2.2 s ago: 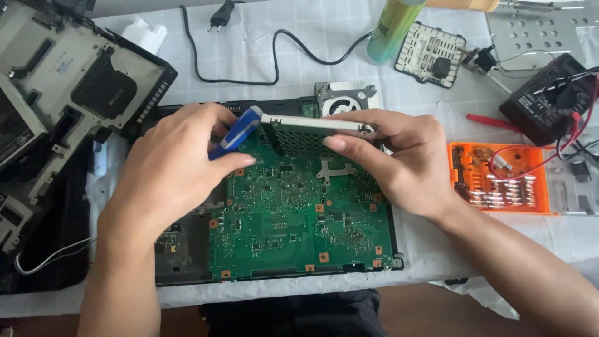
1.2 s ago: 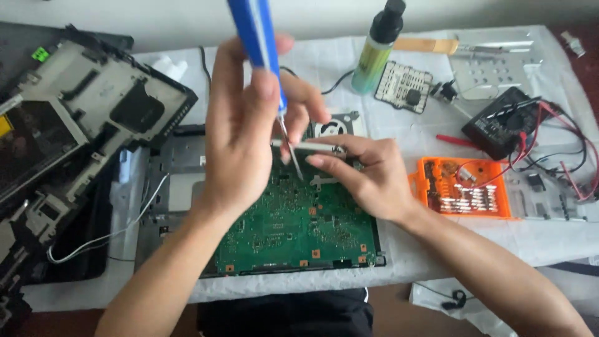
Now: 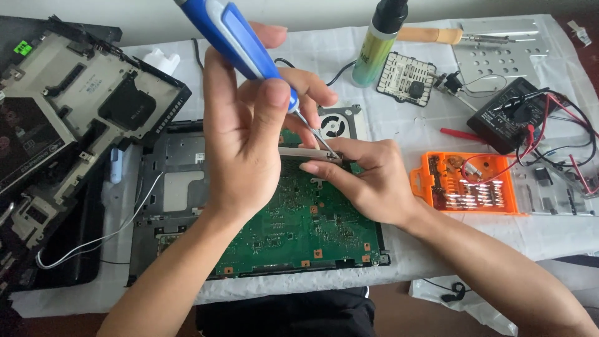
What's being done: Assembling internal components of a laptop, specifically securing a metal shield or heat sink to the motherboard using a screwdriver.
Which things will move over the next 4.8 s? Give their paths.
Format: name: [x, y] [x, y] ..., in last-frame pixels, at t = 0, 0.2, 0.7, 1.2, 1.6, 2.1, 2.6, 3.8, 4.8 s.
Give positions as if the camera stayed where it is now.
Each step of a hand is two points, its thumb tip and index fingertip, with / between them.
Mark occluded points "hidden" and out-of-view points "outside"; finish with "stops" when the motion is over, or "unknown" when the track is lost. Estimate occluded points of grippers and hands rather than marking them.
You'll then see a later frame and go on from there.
blue and grey screwdriver: [257, 66] [256, 63] [266, 65] [318, 55] [323, 47] [375, 46] [367, 48] [377, 49] [386, 37]
perforated metal drive bracket: [301, 155] [301, 155] [300, 156] [302, 154] [298, 153] [318, 152] [308, 153] [321, 153] [320, 155]
left hand: [277, 85]/[278, 50] [272, 79]/[275, 48] [288, 88]/[288, 52] [317, 87]/outside [358, 71]/outside [389, 76]/outside [413, 112]/outside [427, 88]/outside [415, 71]/outside
right hand: [309, 168]/[311, 166] [309, 169]/[308, 165] [309, 171]/[310, 165] [306, 169]/[295, 148] [308, 168]/[298, 145] [310, 166]/[302, 142] [310, 168]/[302, 148] stops

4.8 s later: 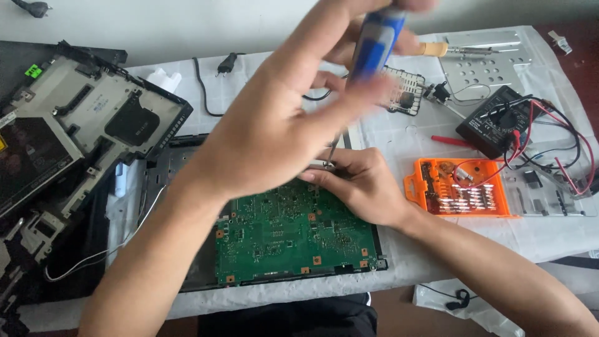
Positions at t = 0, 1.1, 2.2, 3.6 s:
blue and grey screwdriver: [367, 58] [337, 75] [338, 81] [238, 167]
perforated metal drive bracket: [316, 165] [292, 174] [295, 169] [300, 163]
left hand: [394, 87]/[409, 3] [351, 77]/[362, 2] [355, 107]/outside [275, 175]/[261, 160]
right hand: [306, 177]/[298, 160] [303, 188]/[295, 167] [304, 179]/[296, 162] [314, 176]/[304, 154]

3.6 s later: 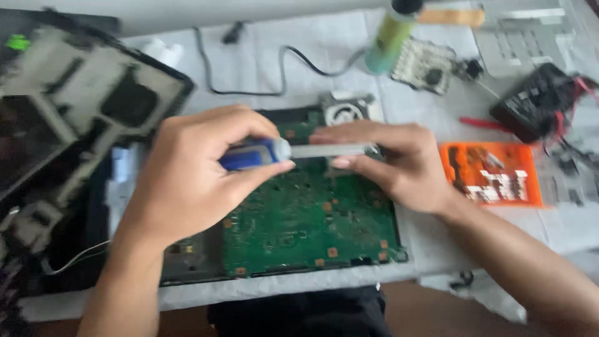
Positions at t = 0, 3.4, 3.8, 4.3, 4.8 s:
blue and grey screwdriver: [248, 157] hidden [191, 195] [253, 160] [232, 155]
perforated metal drive bracket: [318, 152] [199, 192] [249, 174] [310, 142] [280, 138]
left hand: [290, 166]/[274, 149] [174, 210]/[172, 190] [224, 196]/[220, 172] [277, 149]/[278, 139] [267, 140]/[255, 131]
right hand: [334, 167]/[323, 141] [496, 161]/[495, 173] [483, 168]/[487, 173] [357, 146]/[352, 155] [299, 138]/[292, 142]

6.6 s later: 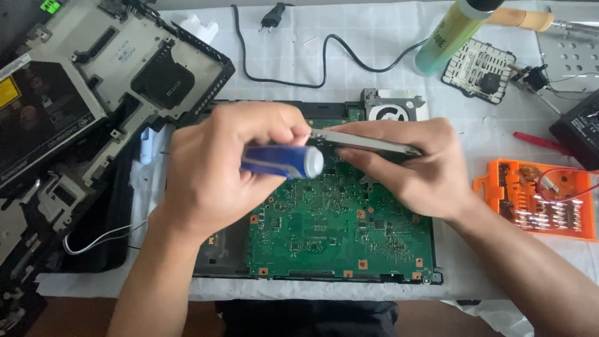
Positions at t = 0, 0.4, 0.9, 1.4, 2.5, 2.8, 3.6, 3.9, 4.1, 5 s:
blue and grey screwdriver: [273, 161] [308, 187] [322, 186] [290, 171] [161, 122] [151, 134] [307, 158] [287, 152] [295, 154] [319, 183]
perforated metal drive bracket: [365, 144] [380, 157] [381, 155] [379, 155] [370, 150] [380, 133] [383, 130] [386, 140] [380, 156] [385, 163]
left hand: [304, 141]/[285, 139] [305, 144]/[312, 160] [314, 157]/[311, 168] [326, 156]/[321, 174] [91, 103]/[193, 89] [113, 88]/[174, 98] [302, 163]/[310, 134] [318, 148]/[294, 126] [320, 150]/[300, 129] [320, 154]/[326, 157]
right hand: [346, 156]/[338, 135] [358, 165]/[352, 141] [356, 163]/[350, 139] [354, 166]/[347, 145] [360, 158]/[352, 134] [367, 143]/[365, 118] [366, 136]/[368, 110] [364, 152]/[361, 131] [353, 170]/[344, 139] [359, 163]/[356, 142]

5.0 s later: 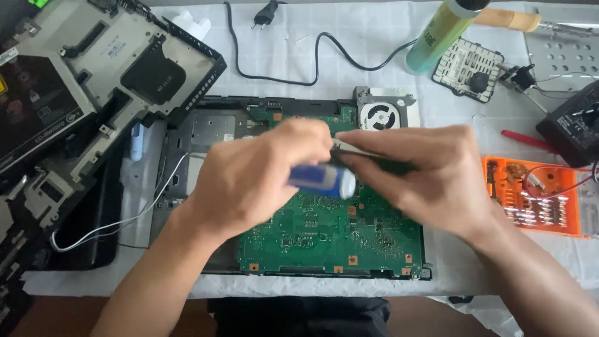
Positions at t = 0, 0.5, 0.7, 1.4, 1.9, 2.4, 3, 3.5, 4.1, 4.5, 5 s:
blue and grey screwdriver: [309, 178] [330, 190] [343, 193] [318, 177] [226, 176] [174, 155] [233, 9] [258, 20] [271, 28] [275, 29] [303, 44]
perforated metal drive bracket: [374, 159] [377, 165] [379, 167] [377, 162] [366, 158] [368, 157] [360, 167] [353, 173] stops
left hand: [310, 150]/[315, 152] [321, 148]/[321, 166] [344, 178]/[330, 171] [331, 149]/[323, 156] [291, 138]/[259, 103] [199, 138]/[249, 135] [268, 61]/[302, 29] [283, 59]/[312, 24] [296, 61]/[320, 31] [303, 65]/[324, 33] [336, 112]/[319, 62]
right hand: [349, 159]/[346, 138] [348, 165]/[347, 142] [350, 162]/[342, 143] [346, 167]/[342, 140] [349, 163]/[349, 137] [353, 160]/[349, 136] [341, 180]/[336, 149] [336, 183]/[329, 154] stops

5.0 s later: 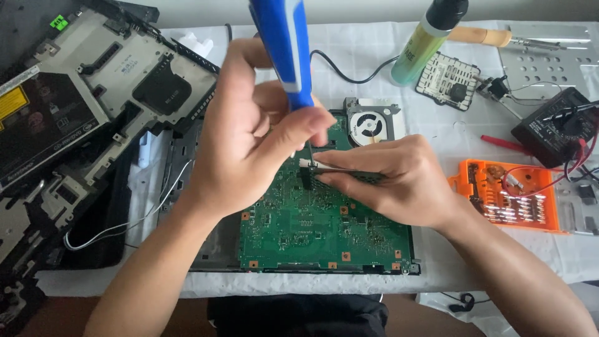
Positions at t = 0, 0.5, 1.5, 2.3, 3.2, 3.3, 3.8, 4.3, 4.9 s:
blue and grey screwdriver: [292, 61] [300, 55] [308, 55] [299, 57] [311, 61] [291, 59] [302, 61] [302, 61] [280, 67]
left hand: [320, 115]/[306, 75] [300, 100]/outside [316, 118]/[329, 74] [321, 122]/[328, 77] [303, 110]/[326, 49] [300, 111]/[331, 55] [301, 107]/[324, 56] [302, 111]/[320, 55] [298, 111]/[302, 53]

